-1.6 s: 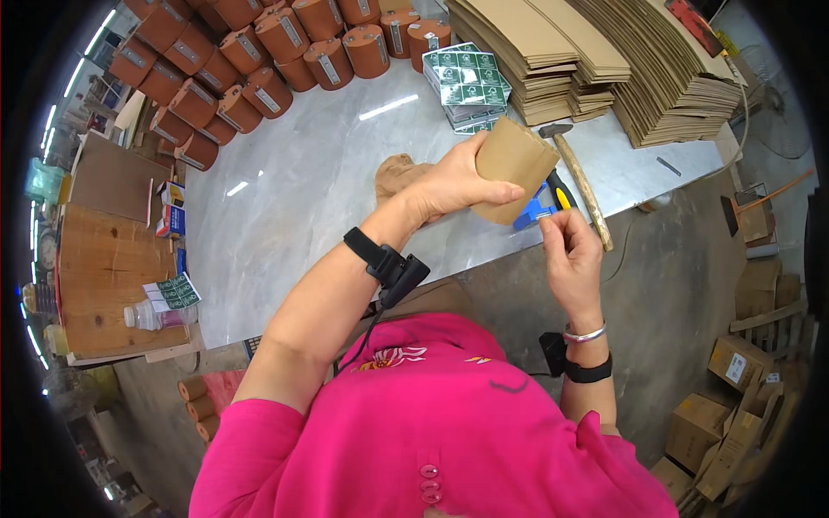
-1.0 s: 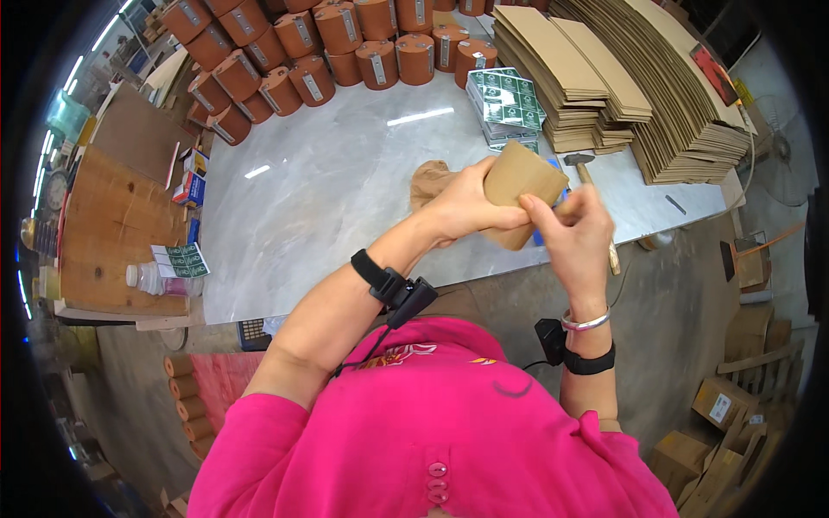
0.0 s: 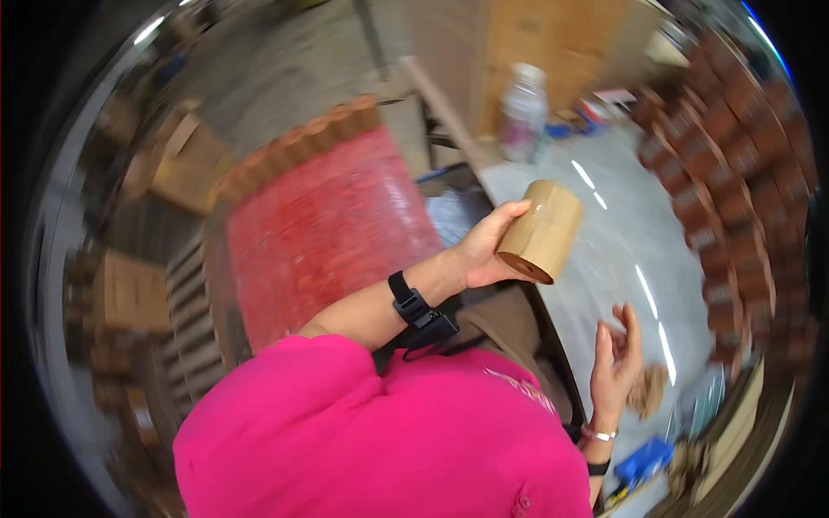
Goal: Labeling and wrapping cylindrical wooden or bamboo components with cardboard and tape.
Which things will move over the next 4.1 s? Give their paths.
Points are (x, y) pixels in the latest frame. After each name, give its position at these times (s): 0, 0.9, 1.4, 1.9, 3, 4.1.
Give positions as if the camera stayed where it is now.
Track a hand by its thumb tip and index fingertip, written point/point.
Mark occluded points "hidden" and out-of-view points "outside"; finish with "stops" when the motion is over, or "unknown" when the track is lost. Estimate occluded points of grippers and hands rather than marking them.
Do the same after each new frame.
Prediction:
cardboard-wrapped cylinder: (540, 232) (362, 190) (362, 134) (366, 127) stops
brown cylinder with metal strips: (745, 242) (745, 242) (745, 242) (745, 242) (745, 242) (617, 314)
tan wiping rag: (648, 388) (648, 388) (648, 388) (648, 388) (636, 376) (646, 349)
left hand: (521, 200)/(553, 217) (389, 215)/(362, 212) (384, 152)/(365, 158) (361, 157)/(362, 153) (731, 253)/(718, 210) (595, 346)/(622, 287)
right hand: (601, 331)/(628, 303) (552, 266)/(557, 254) (548, 275)/(555, 263) (526, 273)/(534, 258) (614, 386)/(633, 378) (643, 341)/(648, 333)

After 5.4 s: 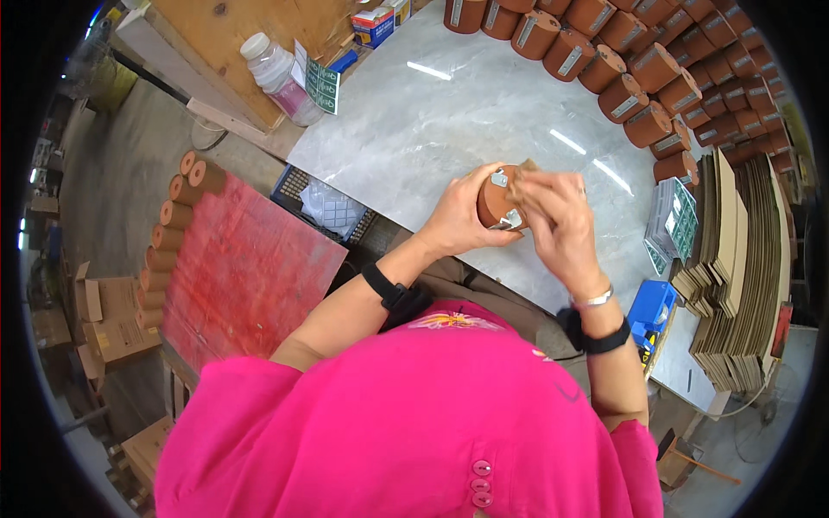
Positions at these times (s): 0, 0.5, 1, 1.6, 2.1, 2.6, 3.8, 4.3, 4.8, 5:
brown cylinder with metal strips: (503, 198) (511, 197) (513, 196) (513, 189) (492, 189) (481, 156) (518, 212) (527, 223) (528, 231) (528, 232)
tan wiping rag: (525, 185) (532, 246) (505, 262) (540, 258) (533, 254) (524, 249) (602, 263) stops
left hand: (517, 236)/(508, 167) (504, 230)/(498, 161) (502, 225)/(497, 171) (519, 210)/(498, 152) (465, 136)/(508, 153) (440, 112)/(493, 133) (482, 146)/(541, 181) (485, 157)/(515, 173) (507, 186)/(526, 194) (523, 231)/(525, 188)
right hand: (544, 202)/(535, 186) (518, 242)/(546, 181) (493, 257)/(515, 200) (533, 267)/(545, 233) (525, 191)/(518, 171) (531, 265)/(521, 245) (526, 256)/(566, 211) (492, 251)/(548, 202) (509, 253)/(547, 203) (504, 252)/(541, 205)

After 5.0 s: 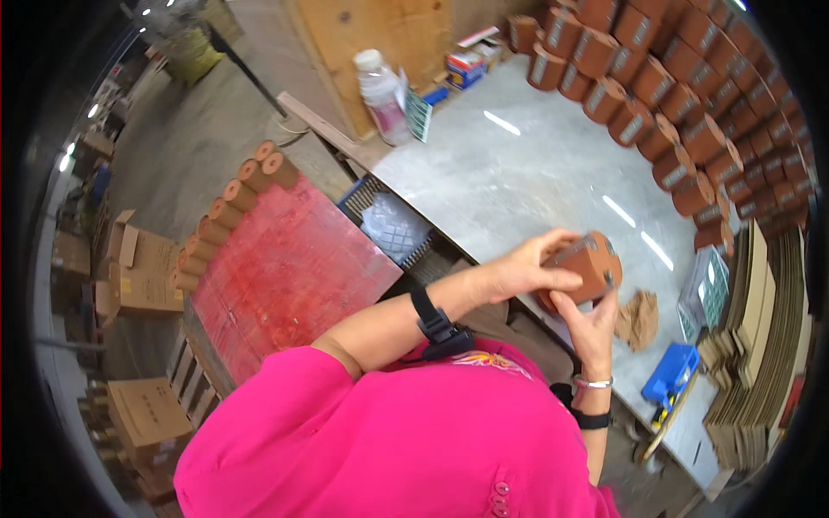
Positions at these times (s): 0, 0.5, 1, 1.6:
green label sheet: (416, 114) (416, 114) (440, 115) (503, 327)
left hand: (574, 275)/(581, 238) (447, 138)/(417, 120) (463, 125)/(454, 124) (530, 303)/(554, 301)
right hand: (553, 293)/(592, 256) (571, 273)/(616, 246) (623, 271)/(650, 255) (570, 293)/(592, 251)

